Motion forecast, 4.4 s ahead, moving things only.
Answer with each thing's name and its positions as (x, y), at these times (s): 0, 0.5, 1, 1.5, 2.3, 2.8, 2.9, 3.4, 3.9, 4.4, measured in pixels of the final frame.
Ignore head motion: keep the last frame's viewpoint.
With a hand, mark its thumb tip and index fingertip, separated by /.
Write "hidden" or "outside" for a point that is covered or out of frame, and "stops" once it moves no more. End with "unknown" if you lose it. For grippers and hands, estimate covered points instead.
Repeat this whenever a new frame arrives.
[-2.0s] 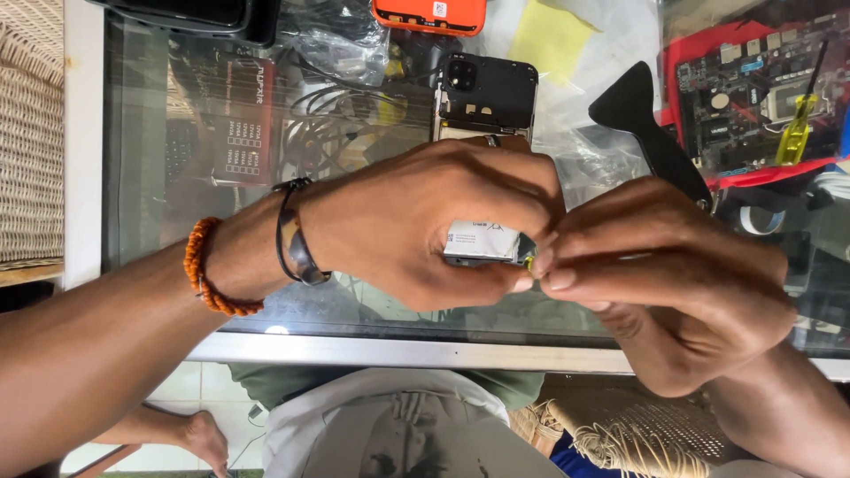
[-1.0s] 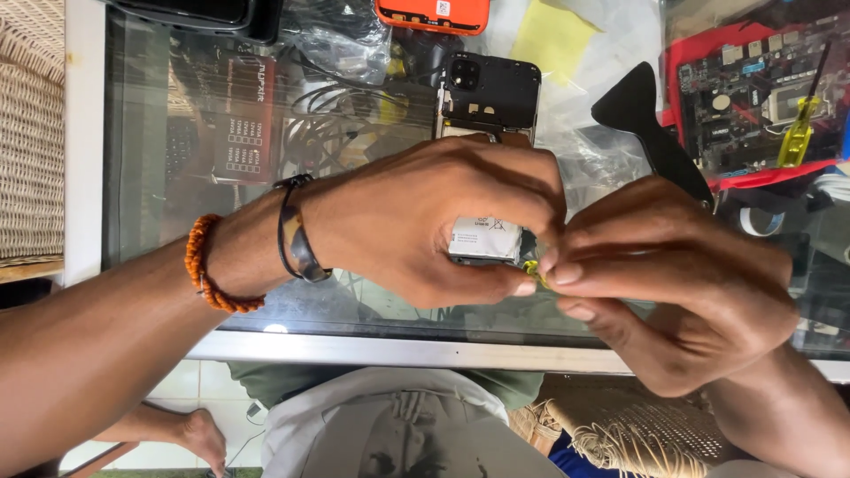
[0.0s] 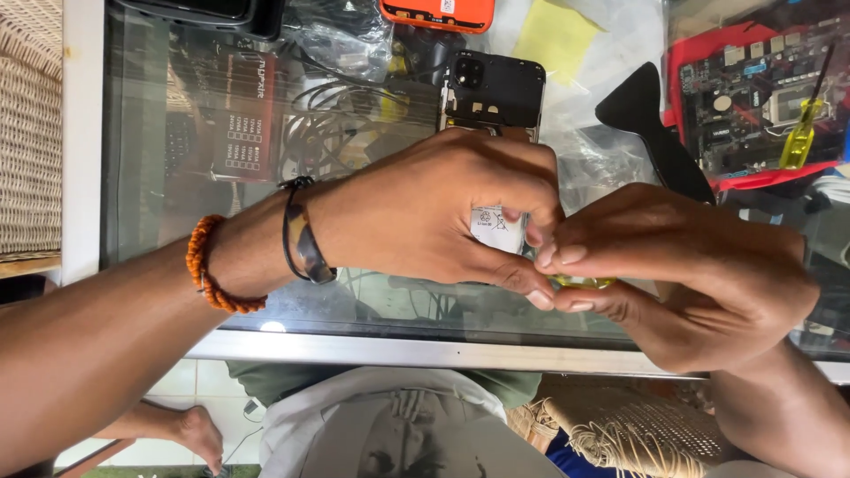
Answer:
small yellow-handled screwdriver: (568, 280) (564, 285) (562, 289) (560, 292) (563, 295) (561, 297) (560, 296) (534, 266) (529, 264) (527, 263)
left hand: (548, 312)/(537, 254) (545, 306)/(533, 256) (545, 308)/(531, 259) (546, 302)/(533, 258) (549, 293)/(522, 255) (546, 300)/(526, 261) (543, 296)/(527, 264) (540, 293)/(531, 266) (541, 284)/(523, 267) (537, 292)/(530, 269)
right hand: (577, 260)/(577, 243) (571, 260)/(568, 254) (566, 254)/(566, 259) (544, 272)/(563, 265) (533, 274)/(557, 266) (523, 288)/(554, 271) (521, 299)/(556, 270) (573, 255)/(538, 282) (563, 270)/(548, 272) (563, 272)/(554, 284)

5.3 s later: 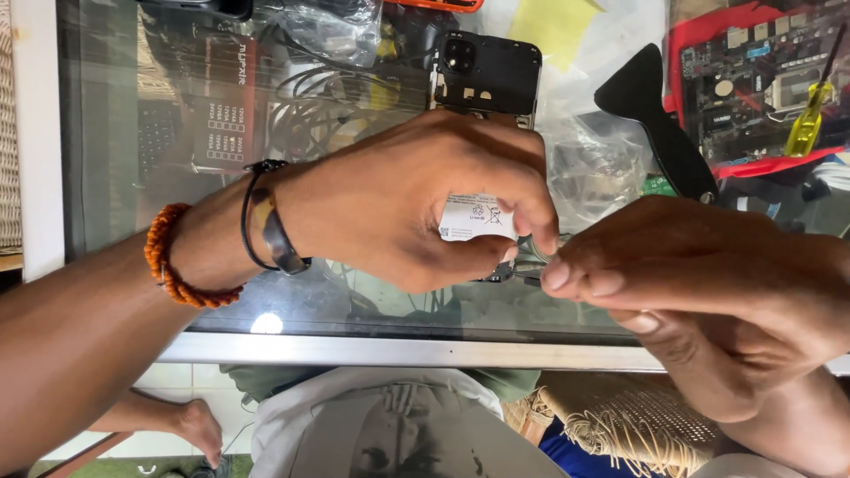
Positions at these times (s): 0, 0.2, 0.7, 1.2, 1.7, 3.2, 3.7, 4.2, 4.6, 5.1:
small yellow-handled screwdriver: hidden hidden hidden hidden (528, 296) (564, 297) (579, 301) (580, 294) (567, 301) (581, 274)
black phone with exposed battery: (481, 157) (482, 156) (479, 154) (481, 152) (471, 158) (484, 144) (484, 144) (484, 144) (484, 144) (488, 104)
left hand: (506, 240)/(538, 247) (496, 235)/(535, 248) (493, 236)/(523, 252) (465, 320)/(524, 240) (461, 283)/(500, 219) unknown
right hand: (622, 287)/(597, 278) (590, 292)/(560, 277) (600, 309)/(555, 290) (593, 293)/(546, 295) (573, 307)/(555, 292) (555, 314)/(583, 294) (571, 314)/(593, 289) (575, 307)/(603, 279) (557, 328)/(583, 291) (577, 305)/(605, 264)

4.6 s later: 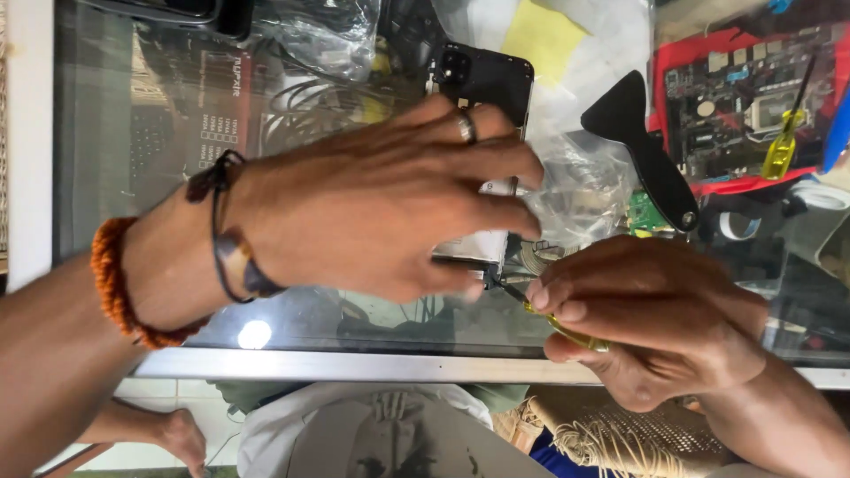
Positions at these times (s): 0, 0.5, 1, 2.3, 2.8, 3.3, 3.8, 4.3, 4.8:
small yellow-handled screwdriver: (551, 319) (565, 291) (562, 264) (555, 245) (563, 261) (555, 258) (557, 266) (554, 267) (563, 260)
black phone with exposed battery: (475, 159) (476, 129) (478, 122) (512, 112) (492, 127) (476, 130) (483, 130) (481, 133) (491, 130)
left hand: (467, 300)/(518, 236) (463, 268)/(506, 197) (472, 267)/(518, 198) (470, 219)/(542, 200) (483, 182)/(536, 179) (477, 174)/(520, 175) (484, 172)/(518, 176) (491, 175)/(520, 176) (501, 183)/(542, 183)
right hand: (542, 344)/(565, 309) (562, 320)/(588, 283) (561, 296)/(602, 259) (530, 301)/(585, 267) (545, 290)/(601, 259) (554, 293)/(602, 258) (550, 306)/(599, 271) (553, 307)/(598, 273) (560, 297)/(599, 261)

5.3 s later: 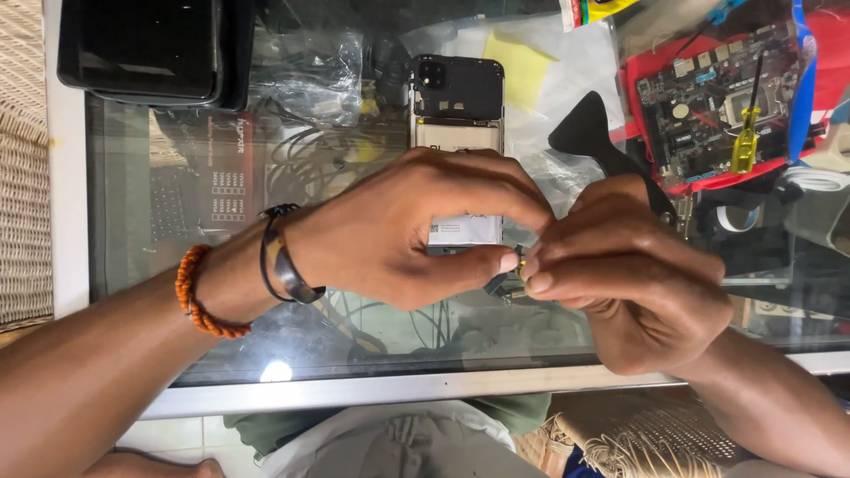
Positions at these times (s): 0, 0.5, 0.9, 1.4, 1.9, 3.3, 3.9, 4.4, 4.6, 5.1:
small yellow-handled screwdriver: (521, 263) (536, 256) (539, 263) (539, 256) (521, 250) (545, 260) (534, 261) (533, 267) (539, 259) (540, 265)
left hand: (515, 254)/(552, 238) (521, 268)/(523, 266) (522, 278)/(534, 257) (528, 273)/(530, 257) (523, 272)/(527, 251) (512, 272)/(540, 266) (509, 265)/(523, 263) (520, 278)/(538, 260) (520, 268)/(513, 266) (519, 270)/(514, 263)
right hand: (553, 290)/(537, 285) (569, 252)/(528, 276) (524, 287)/(541, 279) (544, 296)/(541, 269) (568, 267)/(537, 254) (551, 274)/(559, 230) (538, 275)/(545, 229) (536, 281)/(541, 241) (572, 268)/(539, 231) (567, 272)/(536, 238)

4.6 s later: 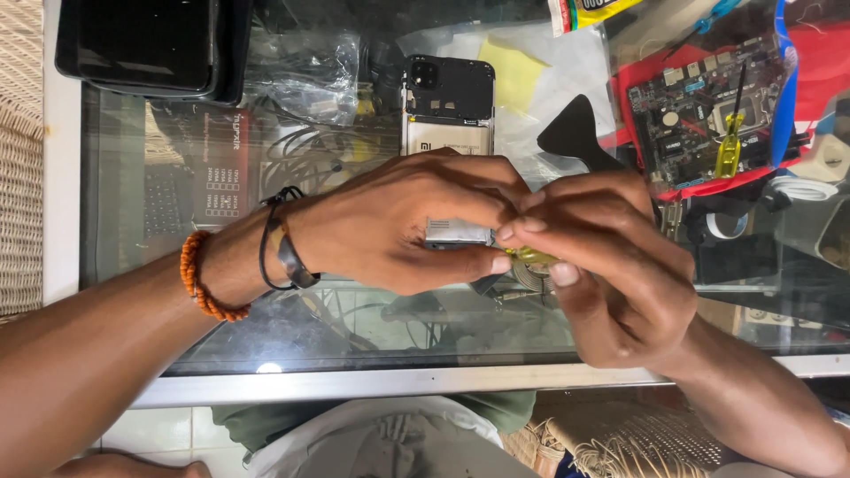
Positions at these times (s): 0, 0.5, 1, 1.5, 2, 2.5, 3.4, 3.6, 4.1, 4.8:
small yellow-handled screwdriver: (526, 255) (528, 261) (524, 263) (514, 271) (520, 266) (487, 258) (448, 266) (423, 265) (414, 262) (414, 268)
black phone with exposed battery: (448, 154) (445, 154) (445, 155) (444, 155) (446, 158) (441, 163) (435, 161) stops
left hand: (507, 263)/(501, 261) (507, 265)/(503, 259) (511, 270)/(513, 254) (511, 273)/(504, 246) (479, 235)/(511, 233) (446, 232)/(474, 225) (423, 227)/(468, 235) (435, 231)/(449, 238) (436, 235)/(450, 245) (428, 229)/(447, 241)
right hand: (558, 263)/(526, 228) (553, 268)/(524, 235) (540, 269)/(525, 242) (524, 276)/(520, 245) (537, 270)/(534, 241) (508, 268)/(513, 245) (475, 285)/(479, 262) (449, 281)/(451, 250) (433, 273)/(430, 241) (414, 283)/(427, 250)

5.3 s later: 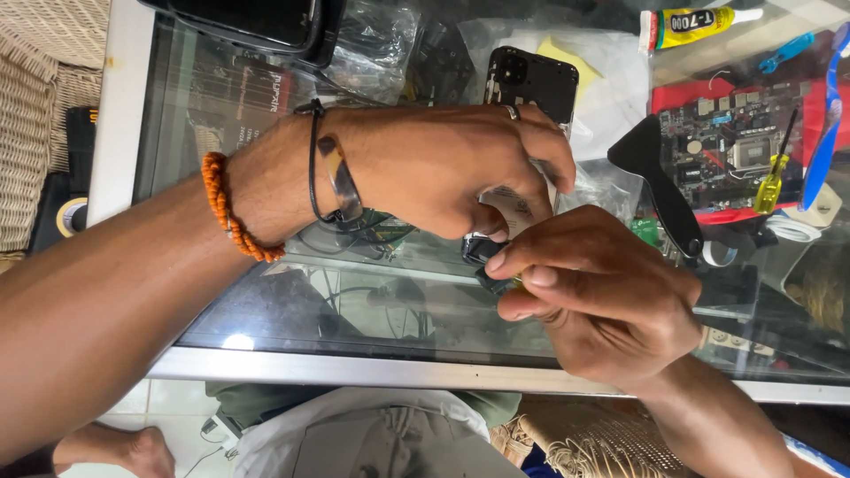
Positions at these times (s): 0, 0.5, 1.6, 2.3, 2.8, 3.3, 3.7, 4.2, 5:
small yellow-handled screwdriver: (518, 279) (531, 266) (523, 246) (533, 249) (526, 246) (525, 244) (509, 246) (532, 250) (519, 243)
left hand: (497, 228)/(517, 239) (502, 231)/(525, 237) (502, 243)/(500, 238) (499, 249)/(506, 242) (492, 269)/(523, 240) (494, 268)/(522, 236) (496, 270)/(515, 248) (494, 250)/(498, 228) (495, 270)/(510, 234)
right hand: (492, 291)/(539, 268) (511, 270)/(557, 248) (562, 236)/(539, 233) (572, 251)/(565, 232) (553, 259)/(554, 228) (536, 257)/(546, 224) (525, 286)/(539, 244) (563, 268)/(539, 216) (524, 256)/(558, 223)

